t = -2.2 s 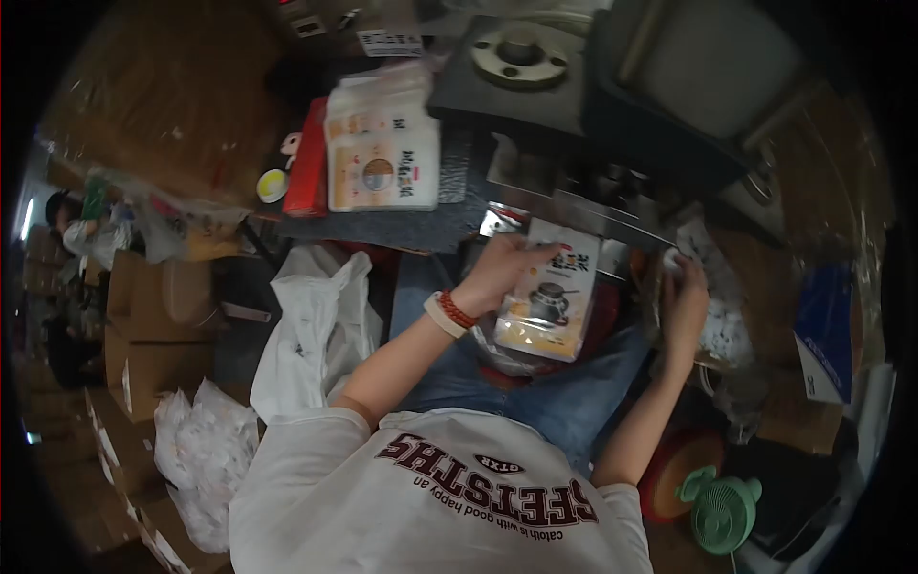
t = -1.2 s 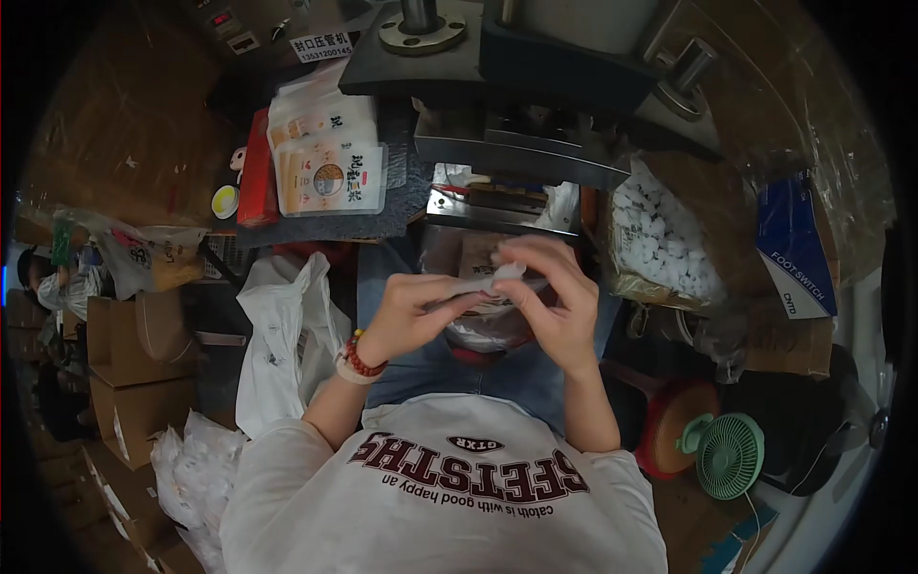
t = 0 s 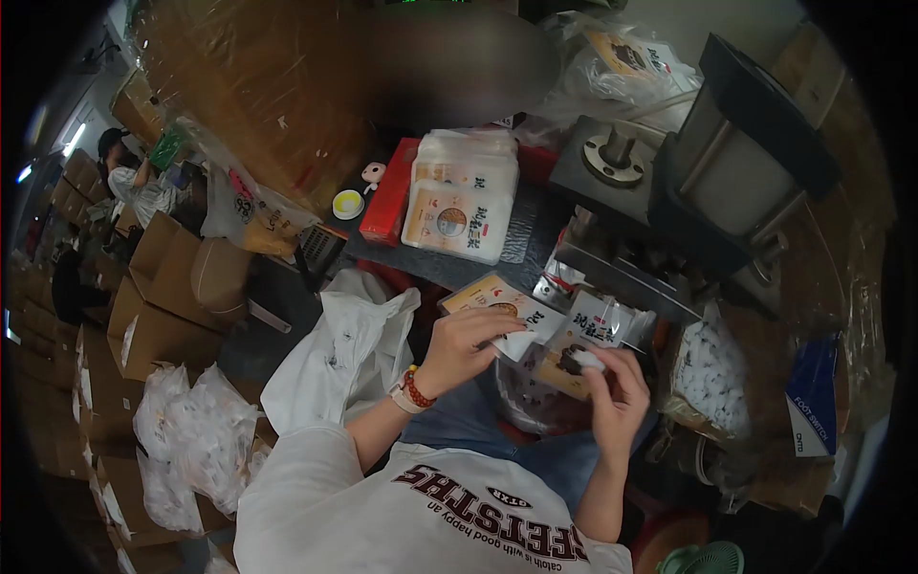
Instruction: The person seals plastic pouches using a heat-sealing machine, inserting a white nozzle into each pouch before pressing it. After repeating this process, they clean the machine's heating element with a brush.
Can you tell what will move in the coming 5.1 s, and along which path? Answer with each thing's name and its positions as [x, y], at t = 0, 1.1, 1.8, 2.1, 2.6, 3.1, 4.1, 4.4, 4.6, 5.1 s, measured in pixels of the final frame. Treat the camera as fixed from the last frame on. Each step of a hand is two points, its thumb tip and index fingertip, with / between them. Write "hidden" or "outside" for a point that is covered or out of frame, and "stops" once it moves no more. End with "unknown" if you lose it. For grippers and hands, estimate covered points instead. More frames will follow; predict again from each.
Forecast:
printed plastic pouch: [502, 313] [596, 348] [598, 349] hidden hidden hidden hidden hidden hidden hidden
printed plastic pouch: [453, 222] [453, 222] [501, 308] [556, 372] [585, 347] [589, 342] hidden hidden hidden hidden
printed plastic pouch: hidden hidden [467, 227] [467, 227] [467, 227] [467, 275] [584, 349] [585, 344] [585, 344] hidden
printed plastic pouch: hidden hidden hidden hidden hidden [465, 224] [465, 224] [466, 222] [473, 264] [554, 374]
white plastic nozzle: hidden hidden [627, 365] [591, 374] hidden hidden hidden hidden hidden hidden
white plastic nozzle: hidden hidden hidden hidden hidden hidden hidden [694, 335] [699, 357] [586, 380]
left hand: [495, 339]/[518, 326] [596, 316]/[597, 322] [488, 331]/[512, 314] [556, 379]/[568, 367] [597, 312]/[598, 316] [467, 310]/[487, 282] [597, 313]/[599, 320] [520, 272]/[514, 237] [477, 307]/[489, 271] [549, 372]/[562, 363]
right hand: [587, 373]/[594, 353] [682, 347]/[686, 338] [619, 371]/[641, 367] [577, 385]/[602, 375] [681, 357]/[686, 346] [688, 352]/[696, 339] [690, 348]/[696, 336] [688, 355]/[695, 346] [687, 362]/[697, 348] [572, 391]/[582, 363]

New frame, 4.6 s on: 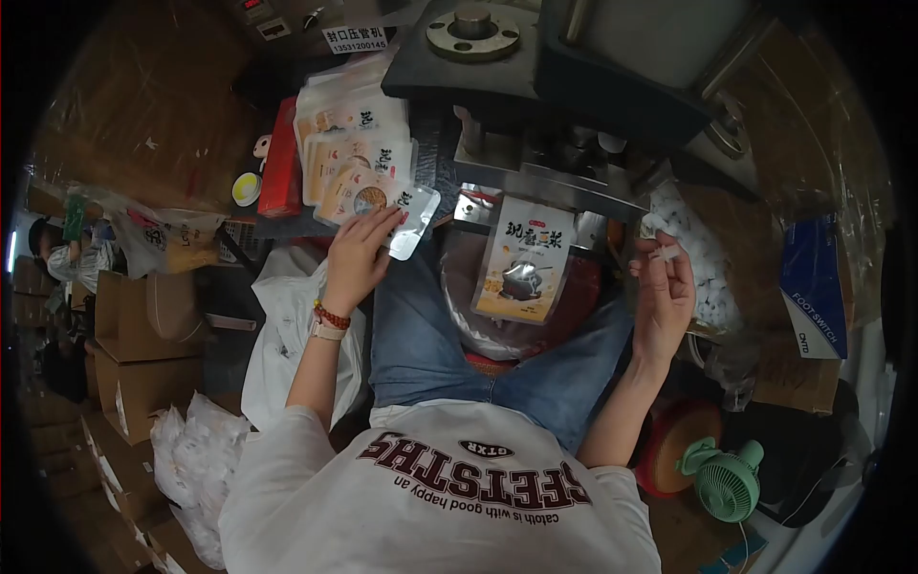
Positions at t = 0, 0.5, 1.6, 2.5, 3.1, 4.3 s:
printed plastic pouch: [377, 205] [482, 312] [527, 256] hidden hidden hidden
printed plastic pouch: [361, 159] [361, 159] [365, 224] [523, 263] [526, 261] hidden
printed plastic pouch: hidden hidden [354, 167] [354, 167] [377, 217] [526, 270]
white plastic nozzle: [664, 253] [525, 309] hidden hidden hidden hidden
white plastic nozzle: hidden hidden [636, 260] [539, 198] hidden hidden
left hand: [397, 249]/[397, 208] [480, 307]/[493, 293] [383, 259]/[395, 228] [532, 223]/[537, 226] [387, 251]/[398, 214] [532, 225]/[536, 231]
right hand: [651, 260]/[660, 241] [512, 325]/[513, 292] [653, 262]/[652, 241] [654, 244]/[660, 232] [648, 258]/[650, 248] [642, 247]/[647, 225]

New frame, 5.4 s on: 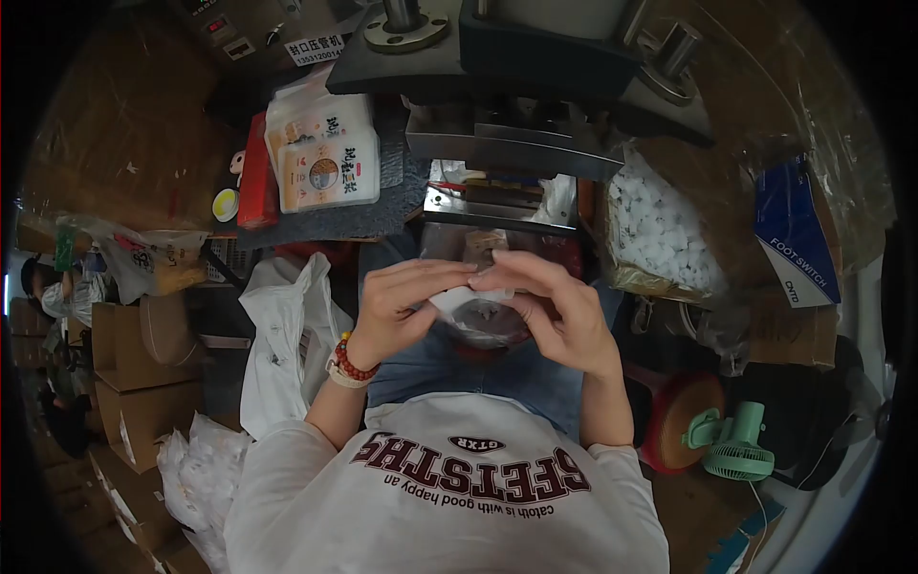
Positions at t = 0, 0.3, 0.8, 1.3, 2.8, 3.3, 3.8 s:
printed plastic pouch: [456, 294] [481, 268] [484, 272] [496, 250] hidden hidden hidden
printed plastic pouch: [328, 172] [328, 172] [328, 172] [328, 172] [494, 259] [494, 242] [494, 242]
printed plastic pouch: hidden hidden hidden hidden [328, 170] [326, 172] [353, 222]
white plastic nozzle: [495, 294] [521, 272] [522, 273] [506, 181] hidden hidden hidden
left hand: [436, 292]/[467, 271] [450, 281]/[478, 259] [455, 285]/[484, 261] [492, 208]/[500, 218] [490, 229]/[496, 232] [372, 213]/[359, 173] [365, 244]/[376, 220]
right hand: [509, 298]/[492, 257] [535, 286]/[529, 240] [534, 287]/[527, 240] [629, 223]/[639, 204] [620, 210]/[635, 194] [620, 215]/[622, 198] [620, 221]/[621, 213]

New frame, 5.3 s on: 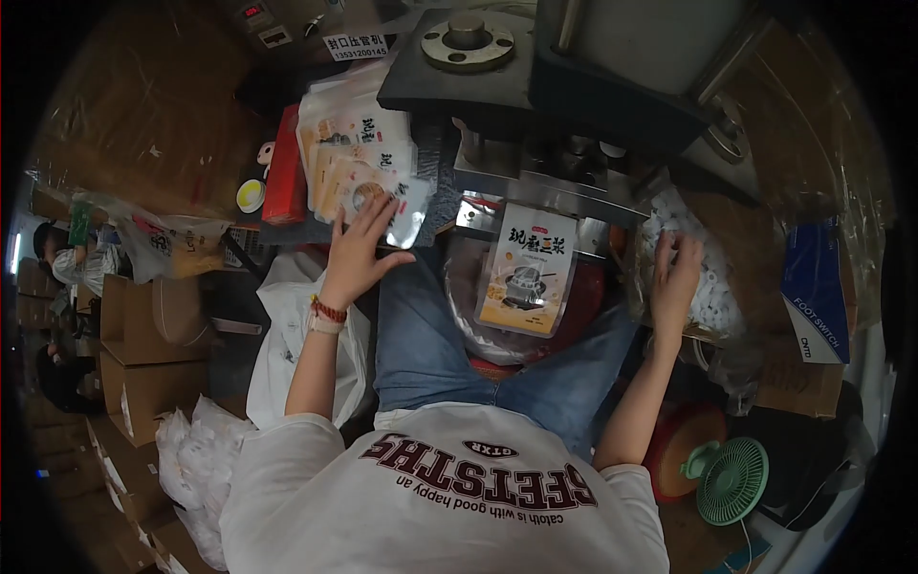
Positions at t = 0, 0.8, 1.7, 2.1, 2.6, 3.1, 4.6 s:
printed plastic pouch: [376, 201] [507, 296] [527, 268] hidden hidden hidden hidden
printed plastic pouch: hidden [367, 186] [372, 232] [439, 290] [529, 289] [521, 267] hidden
printed plastic pouch: hidden hidden [358, 173] [358, 173] [358, 173] [358, 173] [361, 231]
white plastic nozzle: hidden hidden hidden [518, 294] [545, 212] hidden hidden
left hand: [392, 243]/[397, 204] [501, 306]/[512, 293] [380, 265]/[393, 231] [439, 303]/[473, 279] [529, 247]/[536, 252] [406, 192]/[409, 193] [390, 257]/[382, 229]
right hand: [658, 242]/[666, 232] [550, 306]/[566, 249] [664, 254]/[670, 225] [529, 314]/[525, 283] [659, 255]/[671, 231] [649, 248]/[650, 229] [664, 307]/[674, 288]

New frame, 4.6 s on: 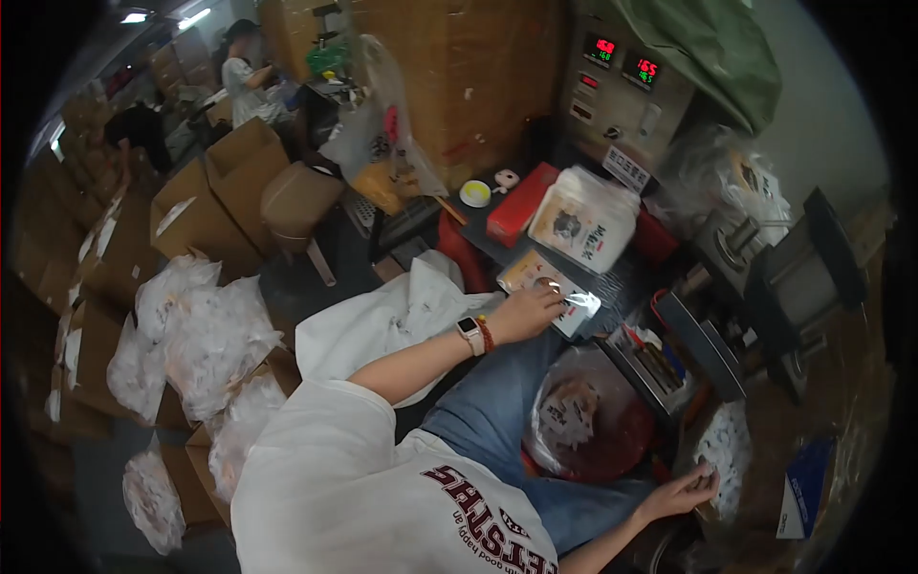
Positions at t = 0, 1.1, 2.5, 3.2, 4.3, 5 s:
printed plastic pouch: [548, 291] [610, 394] [643, 397] [644, 391] hidden hidden
white woven sack: [390, 323] [390, 323] [390, 323] [390, 323] [364, 317] [393, 306]
white plastic nozzle: [704, 478] [650, 444] [672, 361] hidden hidden hidden
left hand: [553, 324]/[565, 302] [597, 413]/[622, 405] [654, 370]/[651, 378] [485, 370]/[473, 369] [418, 297]/[419, 281] [406, 328]/[400, 322]
right hand: [705, 466]/[714, 460] [632, 435]/[649, 416] [723, 453]/[722, 448] [511, 430]/[512, 410] [443, 377]/[438, 364] [451, 366]/[451, 358]

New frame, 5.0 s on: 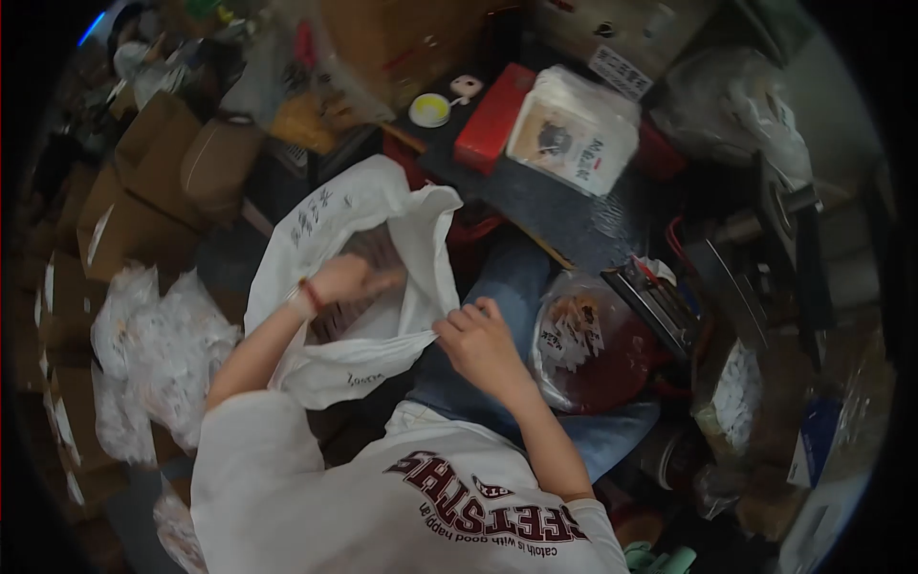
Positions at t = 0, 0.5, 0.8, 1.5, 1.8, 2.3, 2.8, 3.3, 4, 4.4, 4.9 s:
stack of printed pouches: hidden hidden hidden hidden hidden [380, 325] [512, 311] [512, 367] [540, 328] [577, 287] [575, 189]
white woven sack: [356, 284] [387, 293] [403, 321] [353, 331] [348, 332] [394, 382] stops
left hand: [375, 293]/[366, 284] [542, 150]/[530, 135] [536, 171]/[529, 139] [295, 322]/[302, 305] [308, 320]/[313, 315] [348, 315]/[349, 297] [436, 287]/[462, 253] [495, 339]/[495, 293] [515, 305]/[515, 245] [557, 273]/[562, 218] [559, 190]/[571, 139]
right hand: [443, 340]/[442, 332] [453, 354]/[454, 351] [425, 383]/[417, 359] [418, 383]/[421, 380] [414, 389]/[421, 384] [425, 383]/[437, 301] [540, 342]/[541, 302] [553, 366]/[519, 341] [791, 500]/[788, 505] [654, 406]/[713, 343] [589, 212]/[608, 187]

